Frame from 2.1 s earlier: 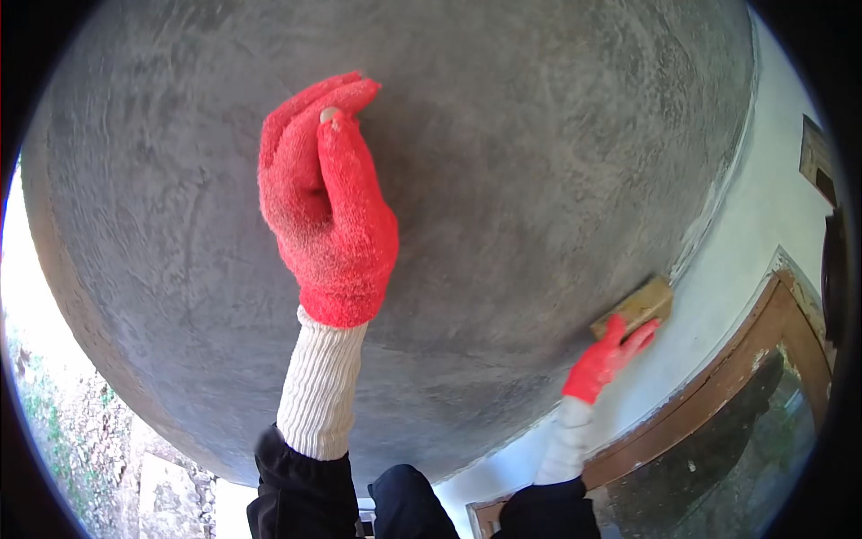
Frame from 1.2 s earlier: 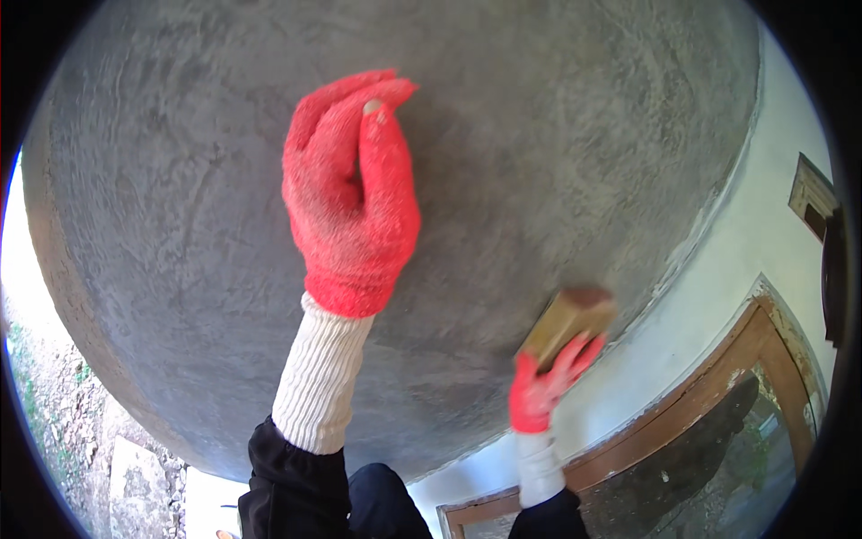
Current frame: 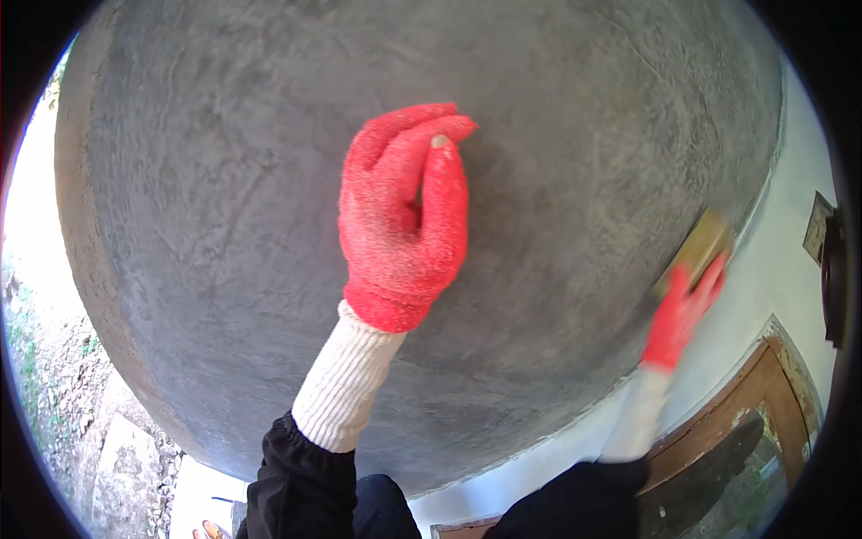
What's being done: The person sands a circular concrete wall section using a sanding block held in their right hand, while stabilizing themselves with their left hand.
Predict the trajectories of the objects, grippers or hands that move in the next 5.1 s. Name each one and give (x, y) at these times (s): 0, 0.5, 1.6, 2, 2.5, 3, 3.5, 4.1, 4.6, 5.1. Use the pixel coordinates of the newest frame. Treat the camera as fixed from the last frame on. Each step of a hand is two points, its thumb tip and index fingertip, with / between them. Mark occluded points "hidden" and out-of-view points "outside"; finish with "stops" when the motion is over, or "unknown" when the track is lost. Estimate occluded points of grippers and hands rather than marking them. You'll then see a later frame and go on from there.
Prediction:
wooden sanding block: (695, 252) (704, 213) (436, 343) (508, 339) (611, 351) (615, 368) (554, 365) (536, 360) (569, 317) (591, 312)
left hand: (442, 145)/(459, 127) (504, 165)/(512, 114) (449, 32)/outside (489, 32)/(482, 2) (484, 50)/(478, 15) (498, 119)/(502, 79) (474, 139)/(485, 107) (473, 129)/(486, 97) (558, 219)/(592, 187) (584, 260)/(606, 227)
right hand: (681, 257)/(723, 249) (679, 224)/(731, 207) (394, 378)/(421, 351) (447, 357)/(520, 338) (591, 348)/(646, 354) (592, 363)/(643, 364) (508, 383)/(570, 365) (489, 385)/(544, 366) (520, 346)/(589, 319) (665, 343)/(714, 262)

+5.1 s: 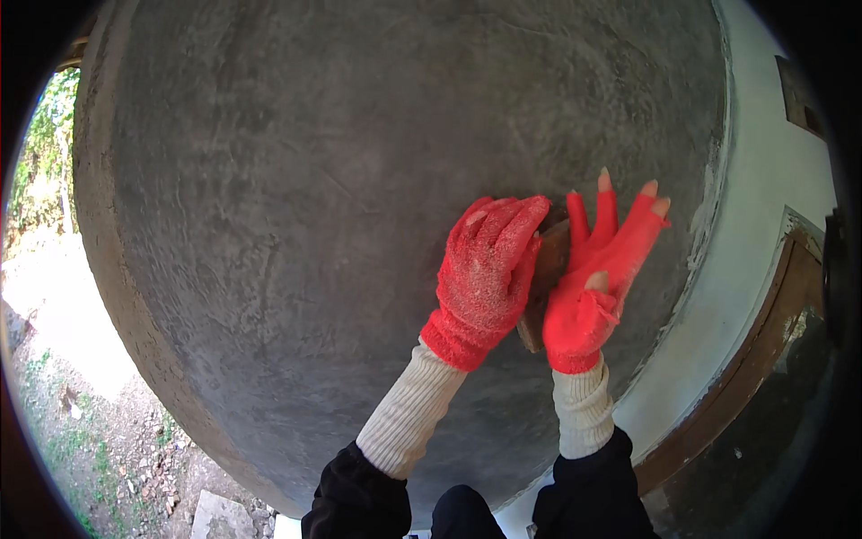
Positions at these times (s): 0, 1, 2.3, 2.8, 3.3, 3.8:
wooden sanding block: (547, 280) (549, 274) (562, 282) (561, 283) (570, 281) (542, 280)
left hand: (534, 238)/(541, 202) (521, 171)/(524, 160) (511, 167)/(533, 169) (522, 233)/(538, 214) (431, 150)/(451, 143) (514, 249)/(547, 235)
right hand: (605, 284)/(659, 186) (650, 295)/(627, 196) (654, 298)/(604, 176) (625, 297)/(557, 185) (672, 305)/(572, 187) (541, 300)/(531, 243)

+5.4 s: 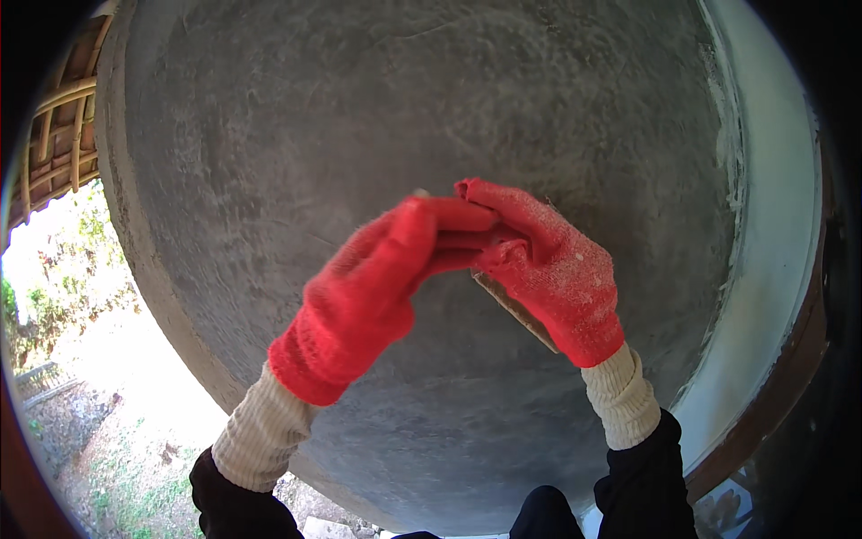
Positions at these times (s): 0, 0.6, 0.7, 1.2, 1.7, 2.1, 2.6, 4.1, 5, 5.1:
wooden sanding block: (528, 290) (525, 286) (519, 283) (551, 274) (556, 275) (549, 273) (539, 268) (550, 273) (535, 257) (532, 257)
left hand: (387, 186)/(478, 209) (446, 298)/(483, 262) (378, 293)/(426, 252) (462, 351)/(482, 272) (478, 333)/(490, 251) (491, 337)/(488, 232) (431, 278)/(426, 218) (497, 251)/(508, 200) (509, 297)/(486, 275) (511, 295)/(489, 273)
right hand: (478, 250)/(460, 188) (514, 228)/(490, 231) (501, 229)/(480, 228) (481, 263)/(453, 239) (499, 268)/(481, 241) (480, 268)/(463, 231) (473, 265)/(459, 201) (488, 266)/(470, 243) (505, 309)/(524, 233) (505, 315)/(513, 244)

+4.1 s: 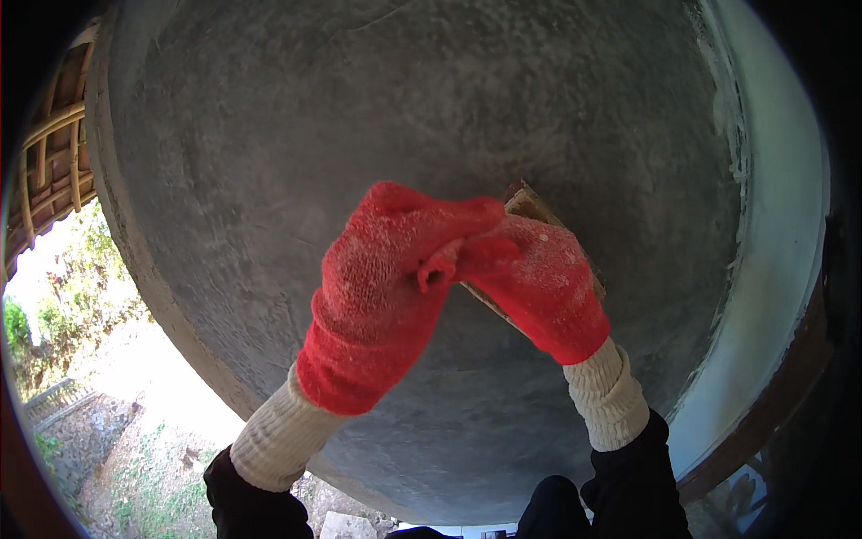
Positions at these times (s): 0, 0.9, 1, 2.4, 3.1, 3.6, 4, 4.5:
wooden sanding block: (528, 261) (517, 245) (516, 244) (707, 227) (576, 336) (572, 364) (683, 326) (685, 337)
left hand: (465, 243)/(471, 187) (494, 287)/(469, 266) (497, 286)/(473, 264) (226, 265)/(225, 237) (298, 229)/(293, 210) (316, 231)/(314, 214) (322, 230)/(320, 213) (334, 223)/(329, 204)
right hand: (459, 259)/(442, 235) (488, 301)/(497, 220) (492, 307)/(490, 232) (680, 221)/(723, 195) (569, 349)/(613, 322) (546, 389)/(575, 361) (662, 325)/(714, 319) (654, 338)/(710, 327)

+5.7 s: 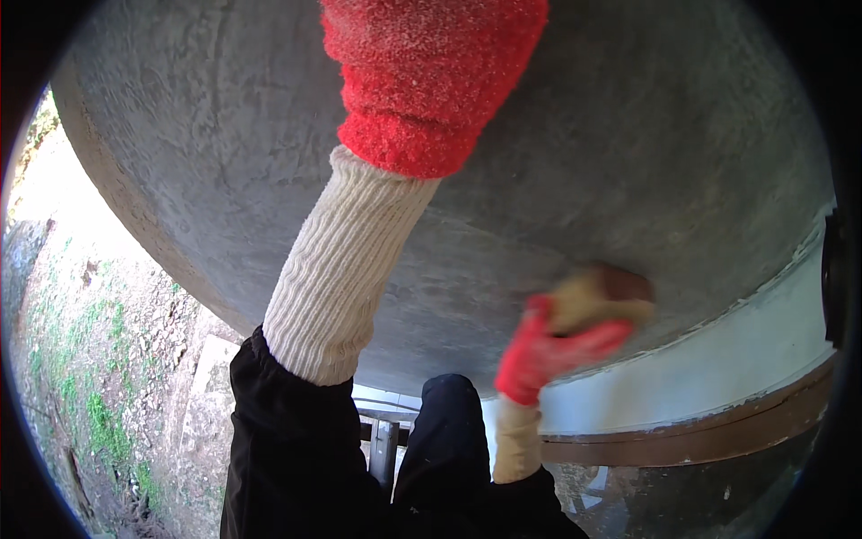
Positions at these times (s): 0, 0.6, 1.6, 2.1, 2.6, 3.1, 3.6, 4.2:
wooden sanding block: (598, 302) (518, 274) (690, 280) (769, 246) hidden outside (366, 199) (217, 17)
right hand: (565, 299)/(637, 313) (491, 290)/(563, 284) (642, 267)/(712, 285) (748, 229)/(791, 249) unknown

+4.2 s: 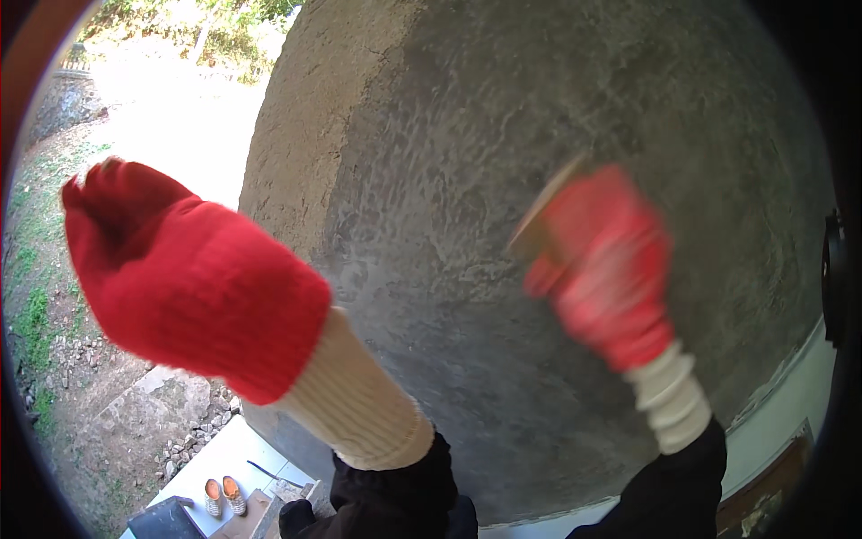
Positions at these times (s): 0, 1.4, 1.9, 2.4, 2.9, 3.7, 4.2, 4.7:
wooden sanding block: (555, 216) (474, 203) (473, 78) (676, 53) (642, 182) (668, 295) (628, 342) (502, 239)
left hand: (102, 190)/(89, 170) (216, 107)/(224, 88) (203, 123)/(211, 104) (250, 95)/(255, 73) (352, 84)/(354, 59) (655, 330)/(680, 265) (601, 316)/(660, 293) (489, 295)/(500, 213)
right hand: (571, 254)/(587, 211) (413, 240)/(403, 213) (475, 125)/(474, 69) (644, 48)/(684, 17) (630, 214)/(656, 156) (635, 312)/(672, 281) (673, 337)/(687, 309) (751, 227)/(761, 204)

